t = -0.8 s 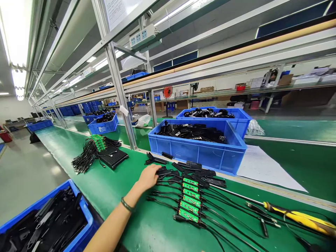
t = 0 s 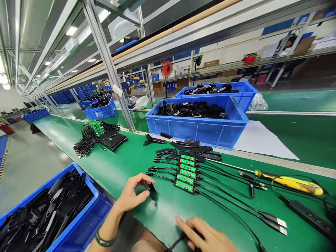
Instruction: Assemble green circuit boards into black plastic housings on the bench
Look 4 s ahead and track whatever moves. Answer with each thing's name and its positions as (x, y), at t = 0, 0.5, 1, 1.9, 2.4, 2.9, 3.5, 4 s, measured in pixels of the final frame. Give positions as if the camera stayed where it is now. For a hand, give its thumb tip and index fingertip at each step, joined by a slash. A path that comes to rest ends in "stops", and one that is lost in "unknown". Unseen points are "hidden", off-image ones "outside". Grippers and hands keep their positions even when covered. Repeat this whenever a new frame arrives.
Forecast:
green circuit board with cables: hidden (190, 227) (197, 226) (190, 212) (183, 219) (181, 218) (182, 219) (178, 217)
black plastic housing base: (151, 190) (182, 209) (193, 224) (187, 213) (183, 224) (182, 224) (182, 224) (177, 222)
left hand: (150, 193)/(151, 185) (181, 203)/(189, 202) (196, 218)/(207, 219) (185, 213)/(188, 210) (180, 218)/(184, 212) (181, 220)/(184, 212) (181, 219)/(184, 212) (165, 213)/(167, 212)

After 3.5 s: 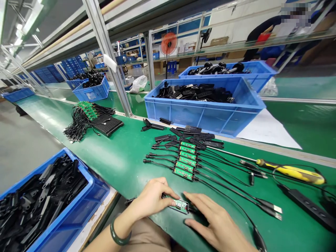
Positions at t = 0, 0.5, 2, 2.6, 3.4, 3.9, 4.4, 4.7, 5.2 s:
yellow-handled screwdriver: (286, 171) (286, 171) (286, 171) (280, 163) (201, 172) (210, 162) (208, 150) (204, 145) (197, 135)
green circuit board with cables: (180, 205) (175, 203) (185, 180) stops
black plastic housing base: (179, 209) (174, 207) (184, 183) hidden hidden hidden hidden hidden hidden
left hand: (177, 204)/(181, 197) (162, 198)/(164, 197) (192, 196)/(196, 159) (193, 195)/(193, 158) (195, 194)/(192, 158) stops
right hand: (187, 213)/(180, 196) (192, 209)/(178, 206) (226, 206)/(206, 181) (263, 157)/(258, 162) (196, 166)/(199, 171) (206, 156)/(208, 160) (203, 144)/(210, 146) (201, 137)/(207, 140) (199, 127)/(203, 131)

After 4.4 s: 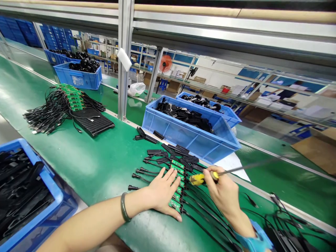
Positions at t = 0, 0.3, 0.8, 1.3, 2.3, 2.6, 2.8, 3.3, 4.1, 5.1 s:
yellow-handled screwdriver: (206, 177) (201, 170) (194, 158) (179, 152) (181, 170) (174, 172) (172, 180) (179, 188) (201, 173) (259, 183)
right hand: (203, 170)/(205, 172) (200, 163)/(201, 165) (198, 152)/(198, 155) (179, 145)/(181, 149) (181, 164)/(182, 167) (179, 168)/(179, 171) (180, 174)/(180, 176) (179, 183)/(177, 183) (203, 167)/(201, 165) (188, 159)/(188, 154)

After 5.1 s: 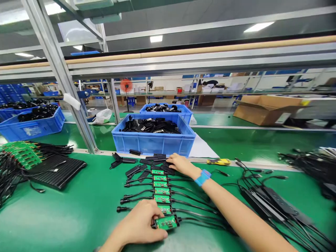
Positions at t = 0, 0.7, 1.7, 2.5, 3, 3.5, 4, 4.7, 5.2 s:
green circuit board with cables: (166, 223) (171, 207) (173, 208) (260, 196) hidden hidden hidden hidden hidden
green circuit board with cables: (164, 209) (164, 209) (164, 209) (161, 211) (162, 206) (163, 198) (165, 199) (170, 205) (174, 210)
black plastic housing cover: (169, 167) (175, 207) (174, 207) (260, 196) hidden hidden hidden hidden hidden
black plastic housing cover: hidden hidden hidden hidden hidden (169, 170) (171, 192) (173, 205) (175, 210)
left hand: (163, 237)/(159, 226) (183, 232)/(181, 211) (175, 215)/(177, 215) (160, 220)/(156, 205) (167, 214)/(162, 213) (167, 208)/(163, 200) (175, 215)/(172, 201) (182, 220)/(178, 216) (179, 219)/(179, 222)
right hand: (167, 166)/(166, 161) (179, 194)/(179, 193) (180, 194)/(174, 195) (239, 175)/(239, 178) (163, 167)/(164, 163) (166, 168)/(167, 164) (177, 192)/(170, 193) (171, 203)/(178, 196) (176, 194)/(173, 202)

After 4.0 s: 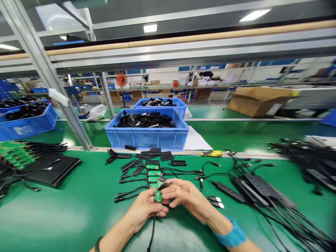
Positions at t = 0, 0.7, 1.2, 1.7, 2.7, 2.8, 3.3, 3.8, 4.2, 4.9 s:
green circuit board with cables: (159, 192) (165, 194) (170, 199) (254, 181) hidden hidden hidden hidden hidden hidden
green circuit board with cables: (156, 193) (156, 193) (156, 193) (156, 193) (153, 201) (154, 199) (165, 198) (168, 200) (170, 201) (238, 182)
green circuit board with cables: (154, 185) (154, 185) (154, 185) (154, 185) (154, 185) (154, 185) (154, 185) (154, 185) (154, 185) (158, 198)
black plastic housing cover: (165, 185) (167, 197) (169, 202) (254, 181) hidden hidden hidden hidden hidden hidden
black plastic housing cover: hidden hidden hidden hidden (169, 162) (174, 176) (169, 202) (169, 201) (170, 202) (238, 182)
left hand: (168, 206)/(167, 194) (175, 211)/(172, 207) (173, 210)/(173, 212) (168, 206)/(162, 175) (155, 209)/(153, 205) (160, 205)/(156, 204) (176, 223)/(173, 206) (178, 219)/(175, 211) (171, 214)/(174, 213) (155, 208)/(154, 199)
right hand: (171, 185)/(164, 186) (165, 196)/(173, 189) (170, 187)/(167, 194) (235, 153)/(239, 159) (175, 165)/(169, 164) (180, 174)/(173, 169) (173, 192)/(174, 192) (172, 191)/(177, 193) (171, 191)/(168, 200) (211, 166)/(211, 163)

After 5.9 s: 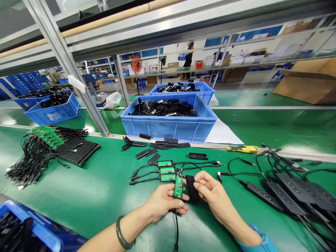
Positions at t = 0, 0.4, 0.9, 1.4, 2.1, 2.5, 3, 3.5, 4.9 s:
green circuit board with cables: (179, 187) (184, 187) (185, 188) (187, 190) (301, 189) hidden hidden hidden hidden
green circuit board with cables: (168, 178) (168, 178) (168, 178) (168, 178) (171, 178) (171, 183) (170, 182) (177, 186) (187, 187)
black plastic housing cover: (192, 189) (187, 192) (184, 190) (186, 191) (301, 189) hidden hidden hidden hidden
black plastic housing cover: (183, 145) (183, 145) (183, 145) (183, 145) (183, 145) (182, 144) (184, 158) (180, 155) (187, 188)
left hand: (190, 207)/(187, 191) (197, 214)/(192, 197) (192, 203)/(189, 199) (183, 203)/(188, 201) (167, 186)/(166, 177) (170, 189)/(166, 180) (174, 188)/(169, 191) (180, 199)/(180, 188) (187, 202)/(188, 192)
right hand: (191, 179)/(196, 184) (190, 183)/(184, 183) (189, 181)/(190, 179) (187, 182)/(181, 187) (275, 166)/(276, 164) (183, 147)/(184, 143) (191, 145)/(189, 146) (182, 151)/(186, 151) (193, 175)/(185, 175)

